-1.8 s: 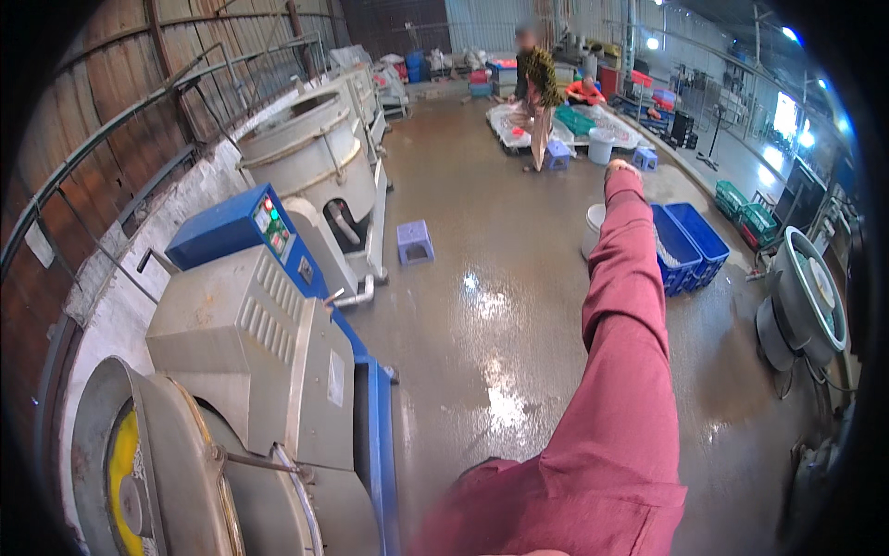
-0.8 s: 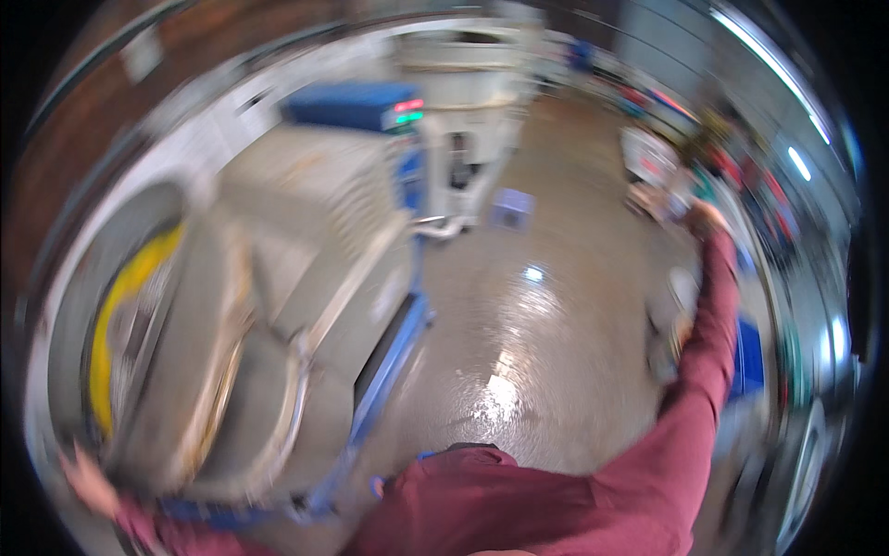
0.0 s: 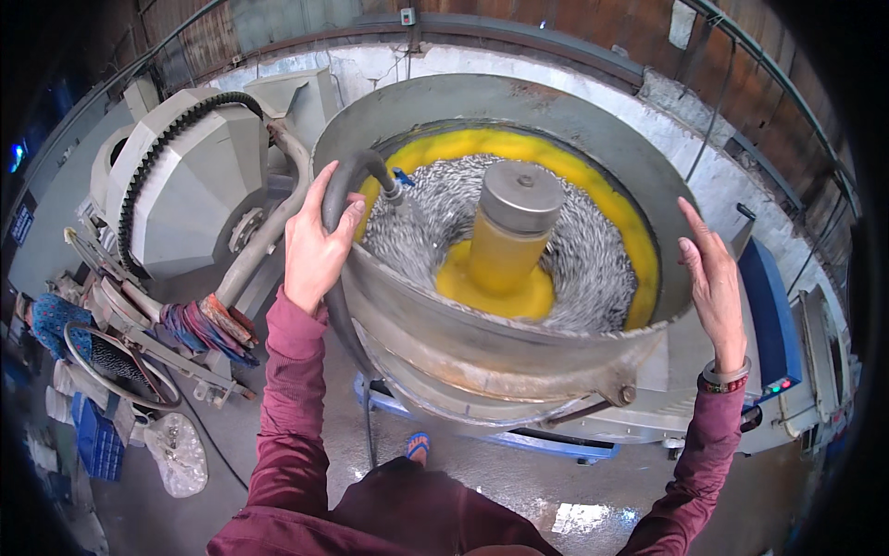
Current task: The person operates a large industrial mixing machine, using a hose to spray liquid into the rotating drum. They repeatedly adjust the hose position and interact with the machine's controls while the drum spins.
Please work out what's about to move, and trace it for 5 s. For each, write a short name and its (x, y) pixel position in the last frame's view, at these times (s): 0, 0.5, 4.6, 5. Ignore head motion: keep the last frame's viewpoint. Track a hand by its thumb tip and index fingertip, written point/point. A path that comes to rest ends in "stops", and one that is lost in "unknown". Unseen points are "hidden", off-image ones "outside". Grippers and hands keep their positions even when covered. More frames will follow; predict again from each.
right hand: (682, 243)/(687, 203) (640, 278)/(635, 241) (587, 233)/(584, 210) (591, 235)/(588, 213)

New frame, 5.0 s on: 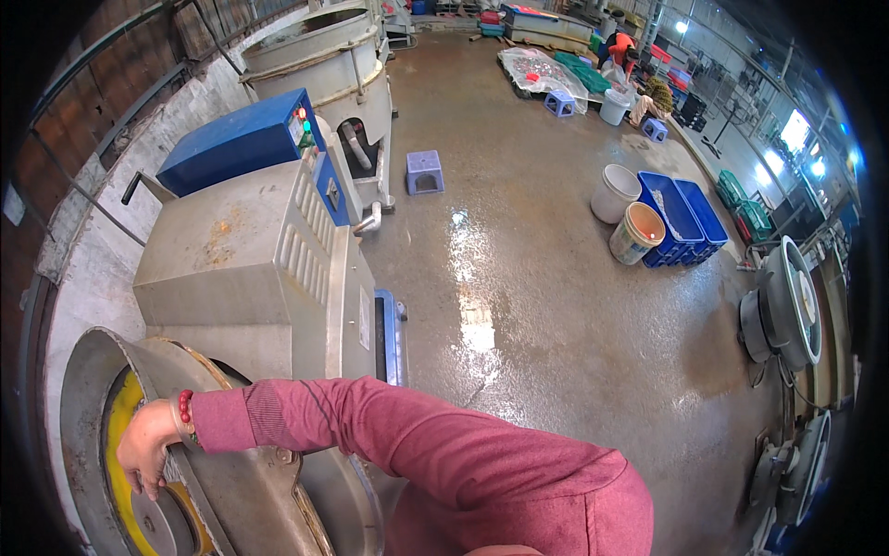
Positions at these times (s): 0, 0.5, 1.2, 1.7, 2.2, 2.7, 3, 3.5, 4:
right hand: (161, 499)/(146, 486) (170, 506)/(152, 495) (168, 446)/(145, 452) (169, 439)/(151, 445) (158, 440)/(155, 437) (144, 428)/(140, 434) (149, 425)/(143, 429) (136, 423)/(108, 410) (107, 411)/(91, 375)

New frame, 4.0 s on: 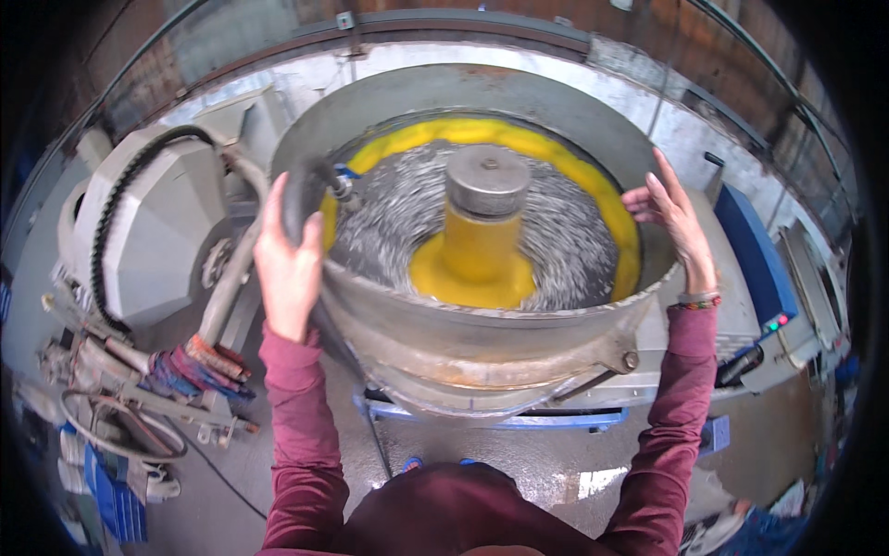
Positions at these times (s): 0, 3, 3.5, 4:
right hand: (650, 176)/(652, 152) (594, 180)/(602, 159) (590, 179)/(599, 161) (608, 191)/(617, 156)

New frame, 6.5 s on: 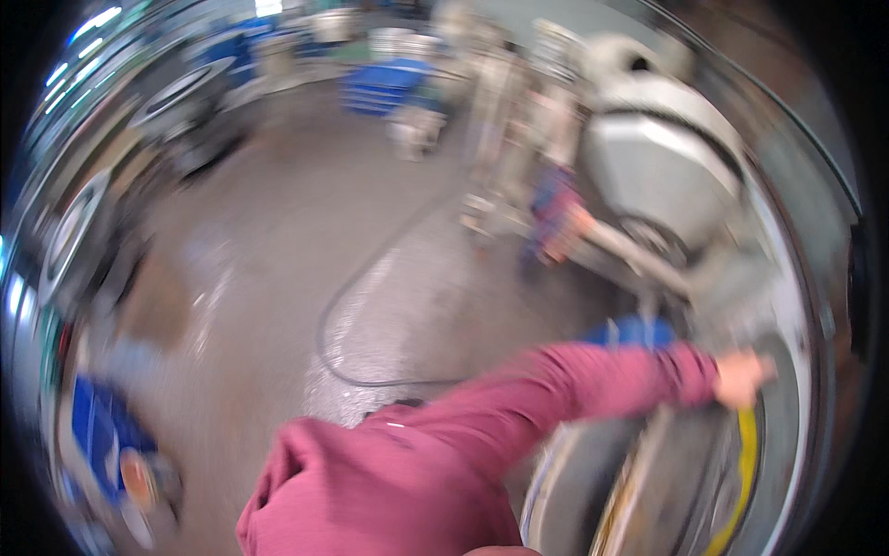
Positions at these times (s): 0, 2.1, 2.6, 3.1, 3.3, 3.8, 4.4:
black rubber hose with blue valve: (765, 367) hidden hidden (769, 355) (763, 329) (765, 331) (764, 324)

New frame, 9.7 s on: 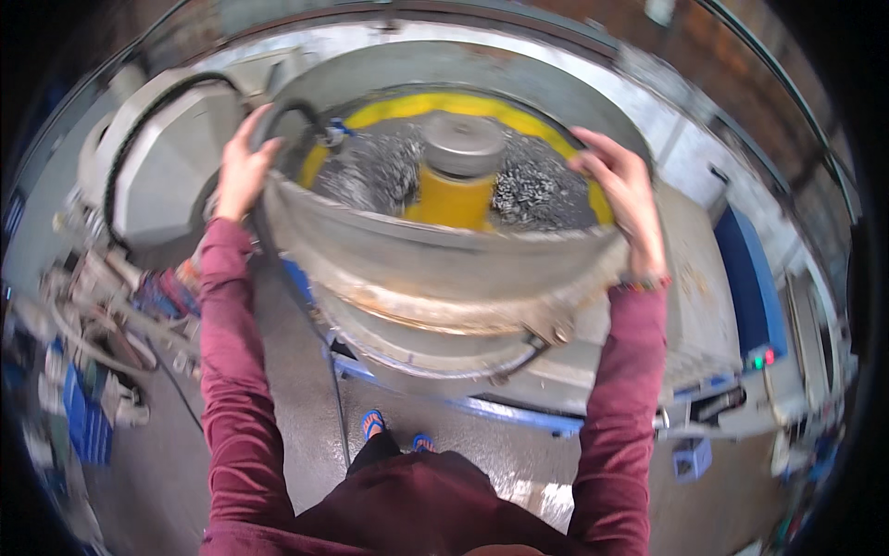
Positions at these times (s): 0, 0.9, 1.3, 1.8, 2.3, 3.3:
right hand: (584, 157)/(574, 132) (600, 157)/(595, 141) (599, 154)/(608, 131) (598, 160)/(606, 133) (596, 166)/(595, 139) (596, 164)/(598, 137)

